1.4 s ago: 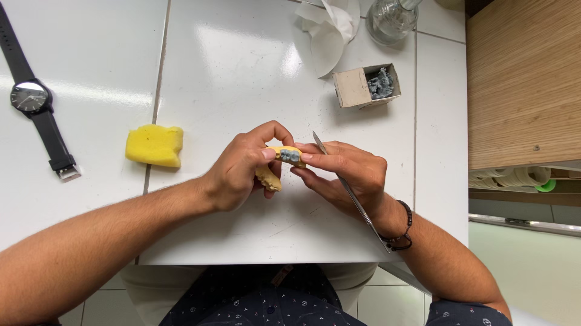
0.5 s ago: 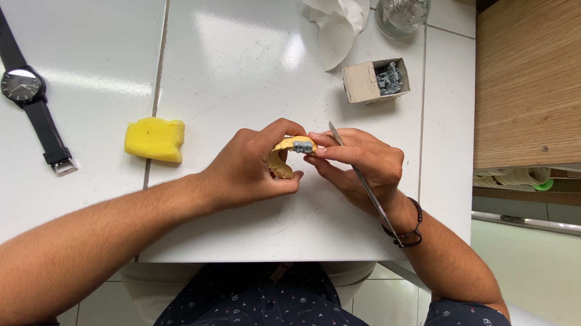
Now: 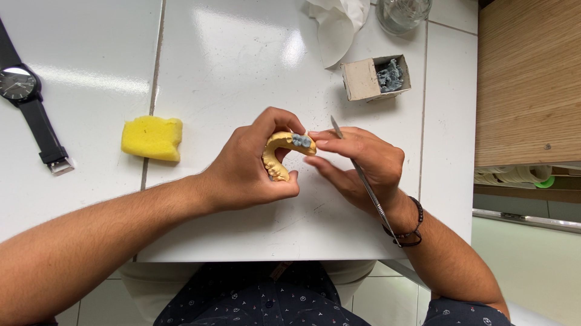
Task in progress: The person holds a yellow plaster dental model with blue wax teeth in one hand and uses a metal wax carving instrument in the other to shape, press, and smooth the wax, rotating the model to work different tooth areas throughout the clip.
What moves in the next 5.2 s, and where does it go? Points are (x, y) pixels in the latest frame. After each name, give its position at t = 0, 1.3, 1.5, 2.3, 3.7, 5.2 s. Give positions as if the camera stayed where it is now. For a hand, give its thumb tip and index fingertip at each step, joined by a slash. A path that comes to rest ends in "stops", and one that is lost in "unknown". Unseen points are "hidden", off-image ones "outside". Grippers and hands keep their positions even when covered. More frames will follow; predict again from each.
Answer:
yellow dental model with blue wax teeth: (284, 150) (286, 166) (286, 166) (289, 173) (279, 236) (290, 175)
metal wax carving instrument: (365, 181) (368, 209) (367, 209) (399, 177) (343, 259) (400, 216)
left hand: (293, 177)/(296, 132) (308, 192)/(293, 148) (307, 192)/(292, 149) (307, 187)/(301, 157) (289, 261)/(296, 210) (319, 193)/(308, 155)
right hand: (307, 159)/(320, 141) (317, 167)/(334, 169) (315, 167)/(332, 169) (363, 138)/(362, 131) (333, 301)/(297, 247) (409, 194)/(344, 167)

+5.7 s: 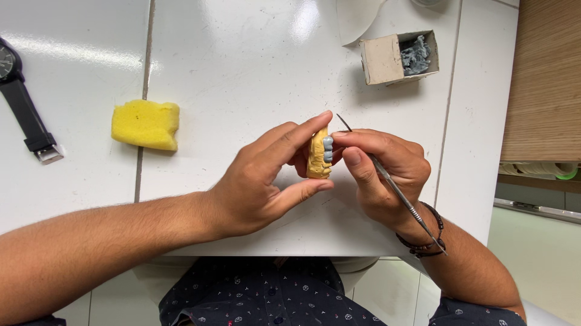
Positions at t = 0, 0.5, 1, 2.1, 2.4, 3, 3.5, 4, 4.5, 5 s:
yellow dental model with blue wax teeth: (320, 154) (320, 158) (319, 160) (300, 177) (297, 174) (292, 141) (283, 116) (285, 113) (284, 138) (286, 123)
metal wax carving instrument: (392, 185) (391, 189) (390, 191) (378, 192) (377, 190) (391, 188) (364, 164) (361, 173) (365, 186) (377, 177)
left hand: (328, 193)/(332, 111) (327, 197)/(330, 120) (326, 198)/(330, 124) (279, 167)/(331, 144) (276, 152)/(333, 150) (316, 159)/(301, 129) (308, 131)/(302, 106) (305, 130)/(310, 107) (303, 153)/(309, 130) (309, 149)/(313, 113)
right hand: (349, 150)/(338, 135) (347, 154)/(339, 141) (346, 157)/(339, 142) (326, 161)/(336, 147) (322, 163)/(334, 146) (358, 151)/(337, 132) (331, 125)/(345, 116) (324, 132)/(331, 122) (315, 156)/(324, 153) (327, 149)/(337, 140)

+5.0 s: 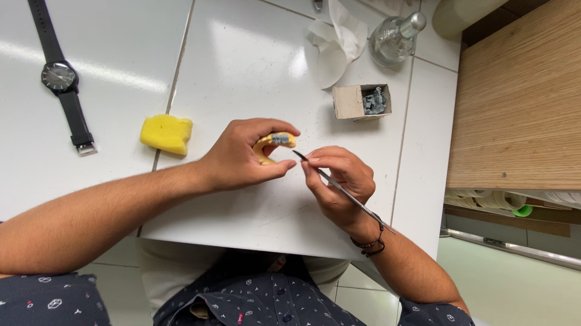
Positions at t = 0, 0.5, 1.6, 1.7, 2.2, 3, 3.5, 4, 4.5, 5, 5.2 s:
yellow dental model with blue wax teeth: (273, 143) (275, 152) (276, 170) (276, 170) (276, 170) (276, 174) (276, 172) (276, 170) stops
metal wax carving instrument: (343, 191) (344, 189) (347, 210) (347, 210) (346, 211) (361, 213) (410, 188) (376, 185) (358, 193) (354, 202) (356, 200)
left hand: (290, 165)/(296, 137) (282, 178)/(284, 138) (281, 190)/(279, 155) (278, 188)/(279, 156) (279, 187)/(279, 157) (279, 196)/(280, 161) (280, 196)/(281, 158) (282, 194)/(280, 157) (280, 182)/(279, 154) (279, 187)/(277, 154) (280, 189)/(278, 153)
right hand: (305, 166)/(312, 159) (308, 164)/(316, 159) (303, 177)/(311, 175) (303, 180)/(311, 175) (301, 181)/(310, 177) (318, 183)/(326, 179) (369, 154)/(345, 128) (361, 155)/(341, 158) (312, 171)/(317, 165) (310, 178)/(321, 173) (309, 176)/(320, 170)

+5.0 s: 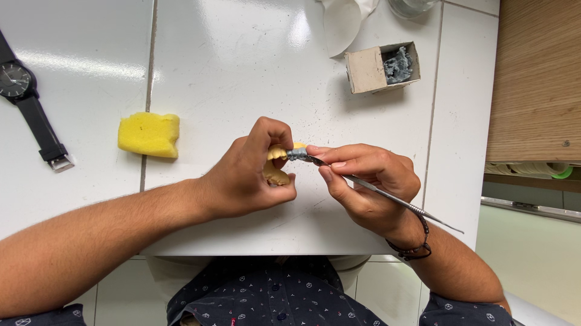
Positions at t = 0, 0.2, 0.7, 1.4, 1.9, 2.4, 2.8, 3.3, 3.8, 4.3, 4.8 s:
left hand: (291, 179)/(285, 143) (292, 181)/(285, 142) (291, 181)/(286, 141) (290, 184)/(287, 141) (291, 182)/(287, 141) (294, 183)/(287, 143) (294, 158)/(299, 143) (303, 177)/(300, 147) (308, 168)/(302, 145) (309, 168)/(303, 145) (310, 171)/(303, 152)
right hand: (325, 167)/(338, 162) (324, 165)/(337, 158) (325, 163)/(337, 155) (327, 162)/(339, 154) (326, 162)/(338, 154) (324, 162)/(339, 154) (321, 177)/(333, 169) (318, 176)/(329, 169) (322, 165)/(332, 157) stops

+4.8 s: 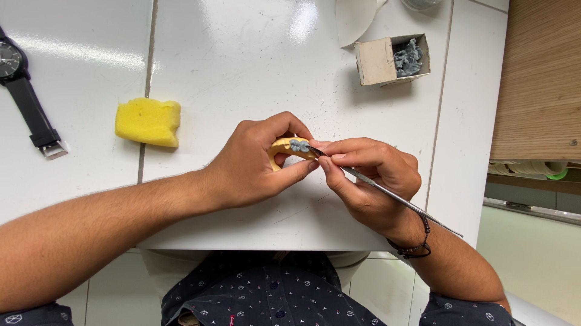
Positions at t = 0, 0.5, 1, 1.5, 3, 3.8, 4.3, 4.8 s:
yellow dental model with blue wax teeth: (290, 149) (290, 150) (285, 153) (298, 102) (289, 126) (293, 127) stops
metal wax carving instrument: (385, 190) (389, 191) (382, 194) (374, 147) (392, 148) (385, 155) stops
left hand: (314, 165)/(307, 145) (313, 169)/(311, 151) (291, 179)/(296, 120) (308, 133)/(300, 83) (306, 137)/(308, 116) (298, 161)/(319, 98) (296, 161)/(316, 102) (301, 165)/(308, 105)
right hand: (325, 159)/(338, 153) (330, 165)/(345, 159) (335, 165)/(336, 152) (312, 134)/(319, 108) (366, 123)/(342, 111) (342, 127)/(336, 113) (339, 126)/(334, 112) (333, 131)/(336, 111)

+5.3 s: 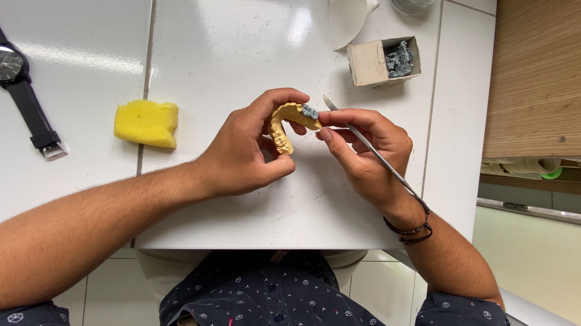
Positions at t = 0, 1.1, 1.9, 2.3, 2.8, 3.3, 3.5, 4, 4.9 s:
yellow dental model with blue wax teeth: (290, 120) (291, 130) (304, 124) (310, 121) (311, 122) stops
left hand: (288, 156)/(306, 100) (293, 162)/(314, 108) (285, 145)/(307, 95) (292, 145)/(310, 96) (292, 142)/(312, 99) stops

